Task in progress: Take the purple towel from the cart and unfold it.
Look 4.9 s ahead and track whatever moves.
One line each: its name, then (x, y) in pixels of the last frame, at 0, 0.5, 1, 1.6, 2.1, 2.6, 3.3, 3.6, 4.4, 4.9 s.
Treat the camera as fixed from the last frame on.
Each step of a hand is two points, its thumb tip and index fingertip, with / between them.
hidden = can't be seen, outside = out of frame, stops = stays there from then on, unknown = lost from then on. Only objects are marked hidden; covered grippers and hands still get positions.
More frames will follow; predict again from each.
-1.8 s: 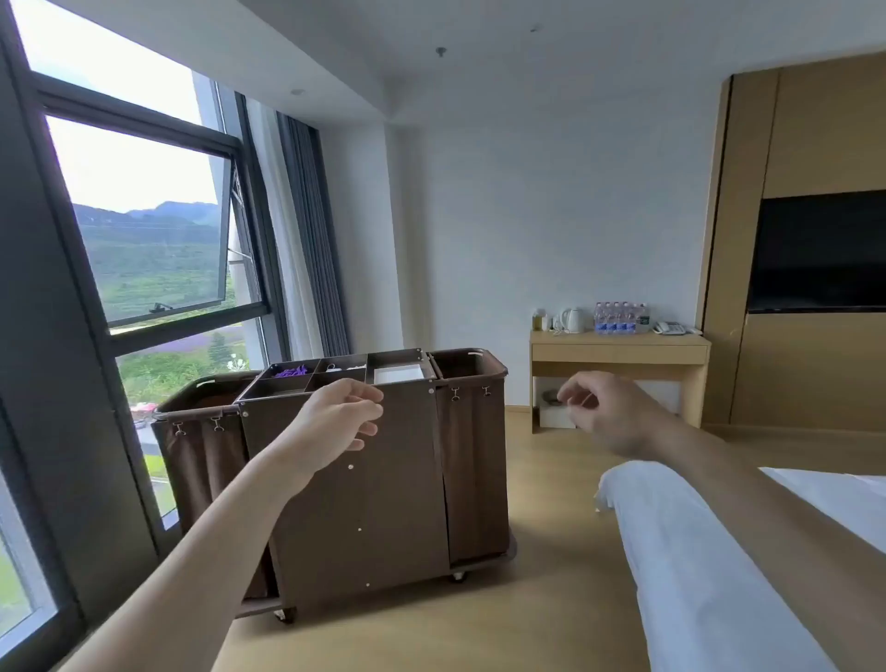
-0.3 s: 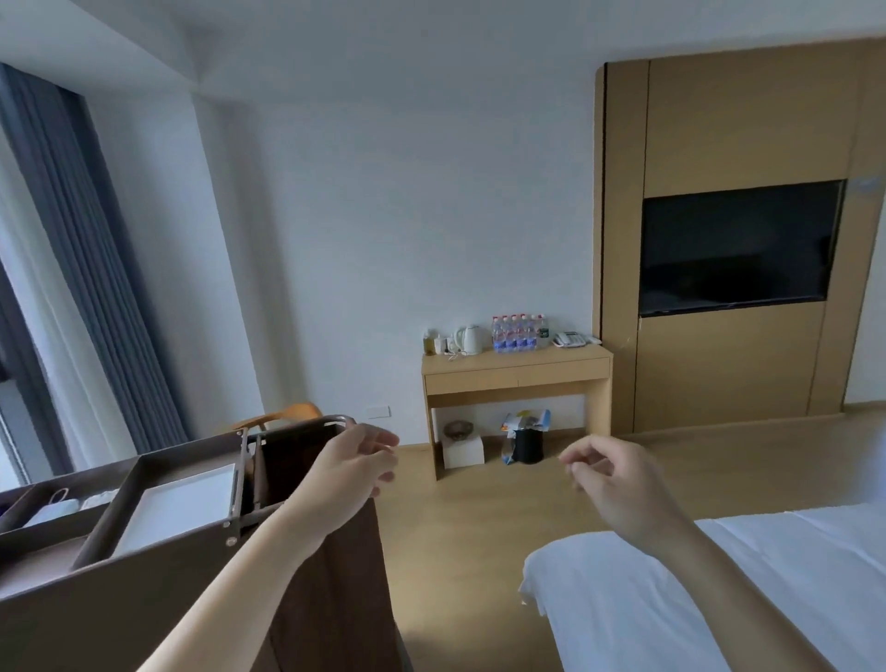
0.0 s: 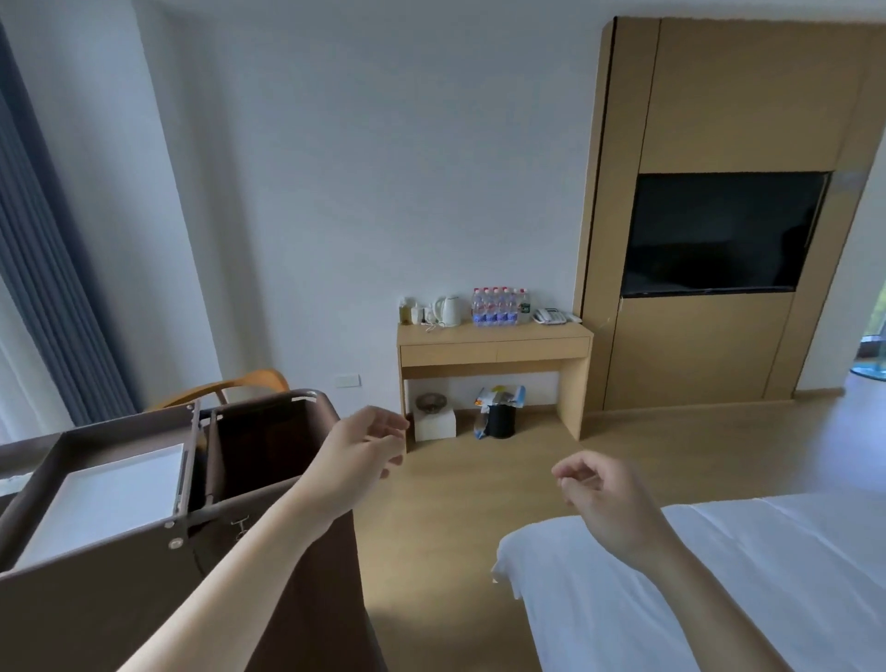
left hand: (395, 442)/(405, 430) (384, 378)/(389, 371) (393, 367)/(395, 363) (396, 330)/(399, 329) (368, 326)/(369, 325) (310, 332)/(308, 333) (221, 354)/(220, 353) (189, 367)/(187, 367) (162, 390)/(157, 392) (49, 413)/(43, 413)
right hand: (565, 482)/(550, 479) (494, 383)/(487, 380) (470, 357)/(466, 355) (452, 327)/(448, 325) (417, 317)/(413, 317) (349, 321)/(348, 322) (253, 324)/(251, 325) (213, 342)/(210, 342) (112, 383)/(114, 382) (39, 406)/(41, 403)

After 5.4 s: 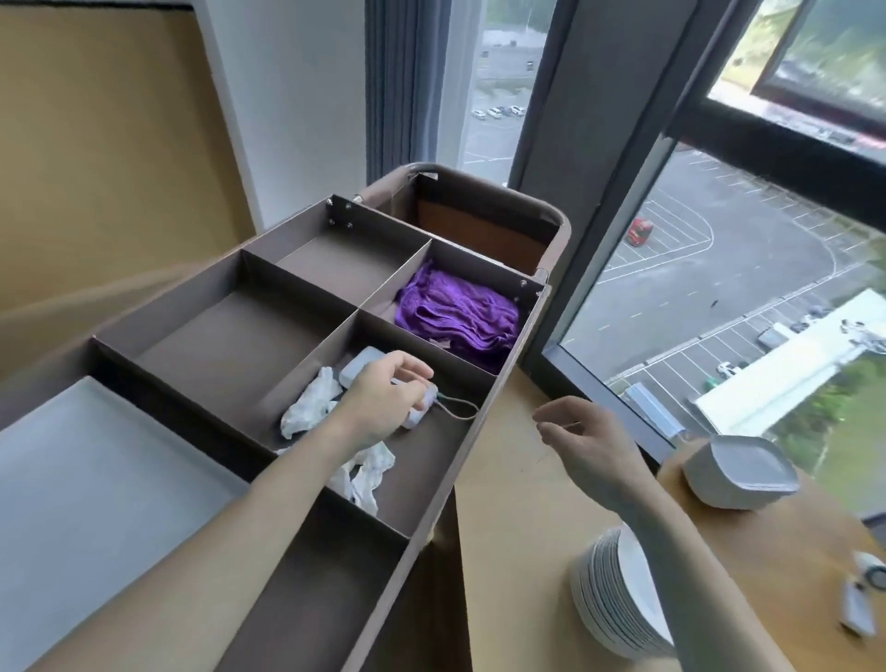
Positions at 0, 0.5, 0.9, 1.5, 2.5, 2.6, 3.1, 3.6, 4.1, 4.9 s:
purple towel: (458, 312) (458, 312) (458, 312) (458, 298) (522, 292) (564, 306) (699, 513) (686, 572) (735, 588) (792, 613)
left hand: (418, 385)/(429, 380) (400, 363)/(414, 357) (417, 350)/(436, 340) (435, 328)/(436, 303) (502, 225)/(502, 229) (538, 230)/(538, 238) (647, 449)/(626, 417) (673, 590)/(680, 563) (697, 583)/(691, 579) (717, 600)/(745, 595)
right hand: (543, 422)/(531, 419) (522, 371)/(506, 371) (527, 337)/(512, 336) (465, 351)/(476, 323) (556, 255)/(542, 268) (603, 263)/(586, 283) (713, 458)/(712, 480) (702, 539)/(699, 556) (762, 538)/(754, 547) (810, 555)/(808, 577)

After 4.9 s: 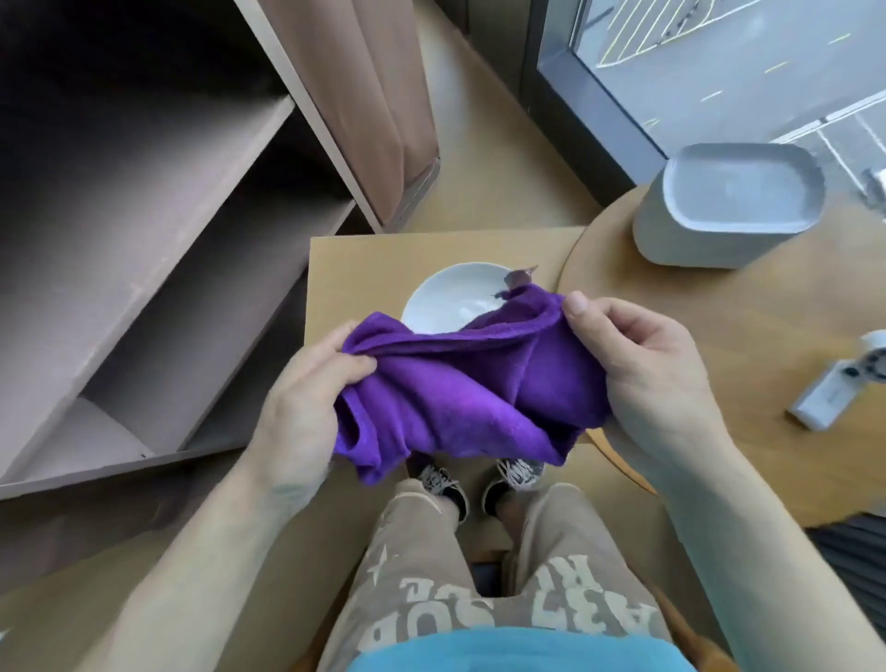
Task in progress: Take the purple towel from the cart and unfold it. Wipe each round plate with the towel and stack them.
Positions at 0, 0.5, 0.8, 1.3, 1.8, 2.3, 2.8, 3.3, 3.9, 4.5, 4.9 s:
purple towel: (471, 385) (483, 437) (490, 512) (502, 637) (492, 563) (461, 521) (514, 594) (526, 592) (483, 579) (492, 559) (501, 546)
left hand: (370, 358)/(407, 355) (384, 461)/(404, 373) unknown

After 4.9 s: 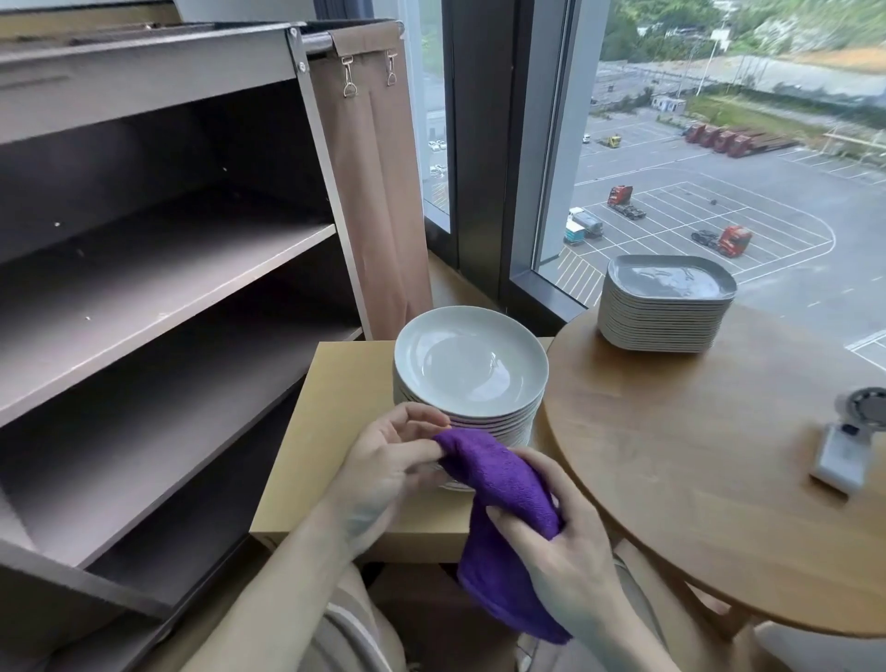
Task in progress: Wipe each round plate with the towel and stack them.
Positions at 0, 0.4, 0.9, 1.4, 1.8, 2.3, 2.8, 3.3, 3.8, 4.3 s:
purple towel: (505, 520) (574, 482) (588, 454) (608, 459) (606, 450) (549, 415) (538, 352) (508, 408) (564, 357) (509, 375)
left hand: (448, 444)/(448, 426) (411, 349)/(405, 320) (410, 369)/(419, 320) (415, 381)/(420, 337) (432, 398)/(414, 352) (435, 399)/(407, 338) (432, 400)/(407, 346) (416, 374)/(408, 347) (419, 378)/(413, 343) (417, 369)/(409, 344)
right hand: (491, 515)/(504, 454) (589, 428)/(573, 413) (584, 409)/(584, 379) (610, 408)/(611, 380) (606, 396)/(604, 372) (517, 374)/(512, 371) (462, 347)/(452, 333) (446, 405)/(438, 390) (494, 353)/(500, 345) (430, 374)/(426, 374)

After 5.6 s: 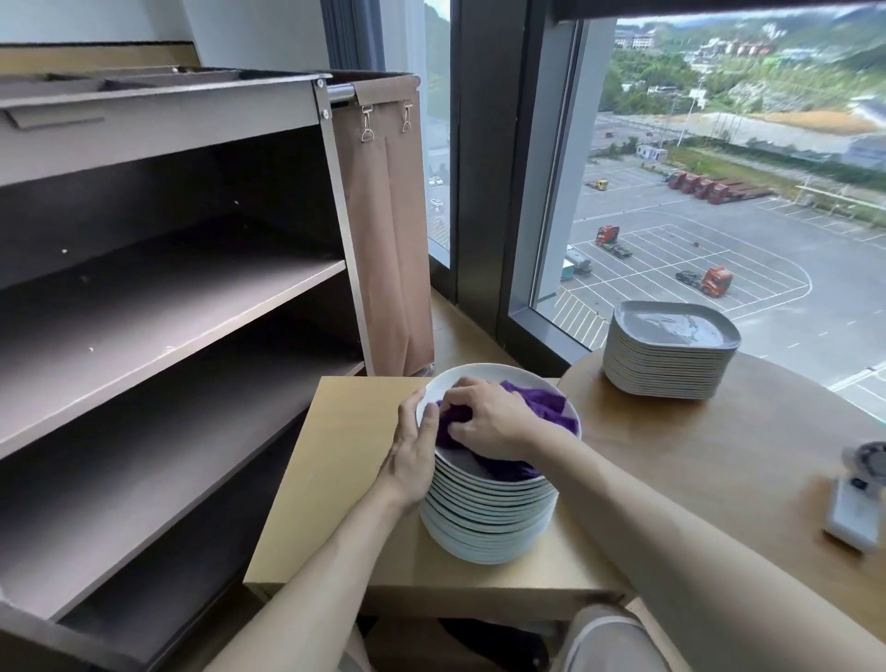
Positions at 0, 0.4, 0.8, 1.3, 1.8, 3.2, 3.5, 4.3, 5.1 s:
purple towel: (523, 427) (597, 443) (550, 393) (517, 453) (607, 410) (558, 456) (567, 467) (534, 502) (509, 488)
round white plate: (498, 420) (498, 420) (498, 420) (498, 420) (498, 420) (485, 420) (489, 424) (483, 418) (318, 433)
left hand: (433, 402)/(428, 386) (429, 416)/(426, 391) (426, 413)/(421, 386) (434, 407)/(423, 382) (430, 420)/(422, 387) (467, 464)/(465, 462) (460, 458)/(449, 465) (419, 434)/(437, 443) (254, 497)/(262, 497)
right hand: (448, 423)/(440, 422) (537, 425)/(543, 428) (484, 389)/(480, 379) (454, 434)/(453, 441) (525, 402)/(533, 402) (505, 420)/(506, 417) (525, 418)/(522, 411) (514, 443)/(506, 431) (479, 429)/(477, 418)

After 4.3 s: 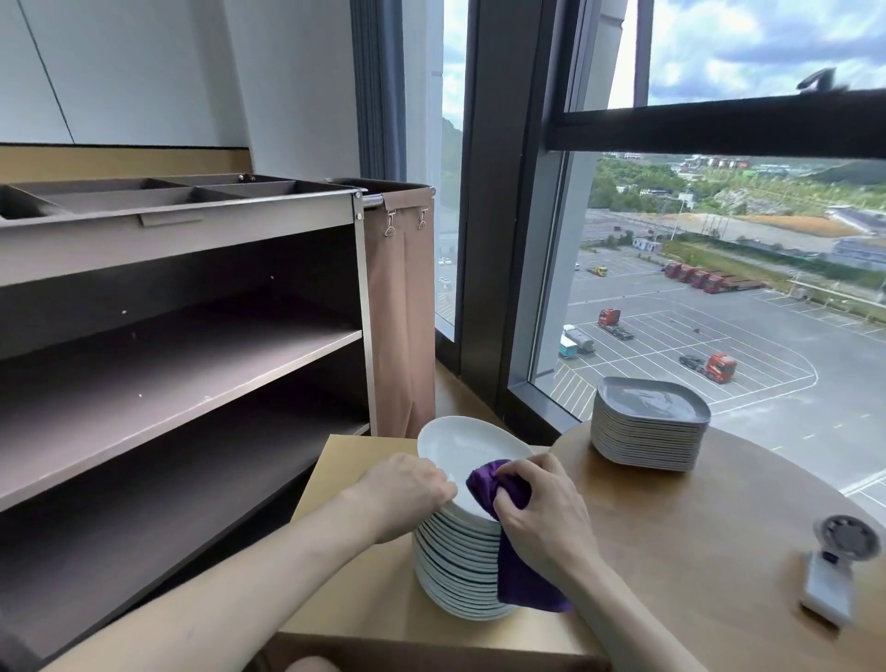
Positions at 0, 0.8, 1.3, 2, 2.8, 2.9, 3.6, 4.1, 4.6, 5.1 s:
purple towel: (515, 540) (495, 531) (496, 535) (498, 539) (505, 481) (507, 476) (534, 535) (503, 480) (549, 499) (499, 516)
round white plate: (473, 464) (333, 471) (327, 529) (335, 543) stops
left hand: (419, 477)/(433, 488) (270, 528)/(280, 525) (291, 585)/(308, 581) (357, 564)/(349, 540) (436, 457)/(429, 427) (433, 466)/(435, 433) (439, 456)/(434, 431) (431, 469)/(432, 435) (432, 481)/(434, 439) (429, 463)/(432, 440)
right hand: (499, 487)/(493, 477) (470, 475)/(469, 467) (464, 491)/(469, 488) (458, 493)/(464, 499) (428, 458)/(429, 445) (436, 452)/(437, 440) (484, 509)/(483, 503) (432, 459)/(433, 448) (509, 471)/(514, 467) (436, 482)/(435, 480)

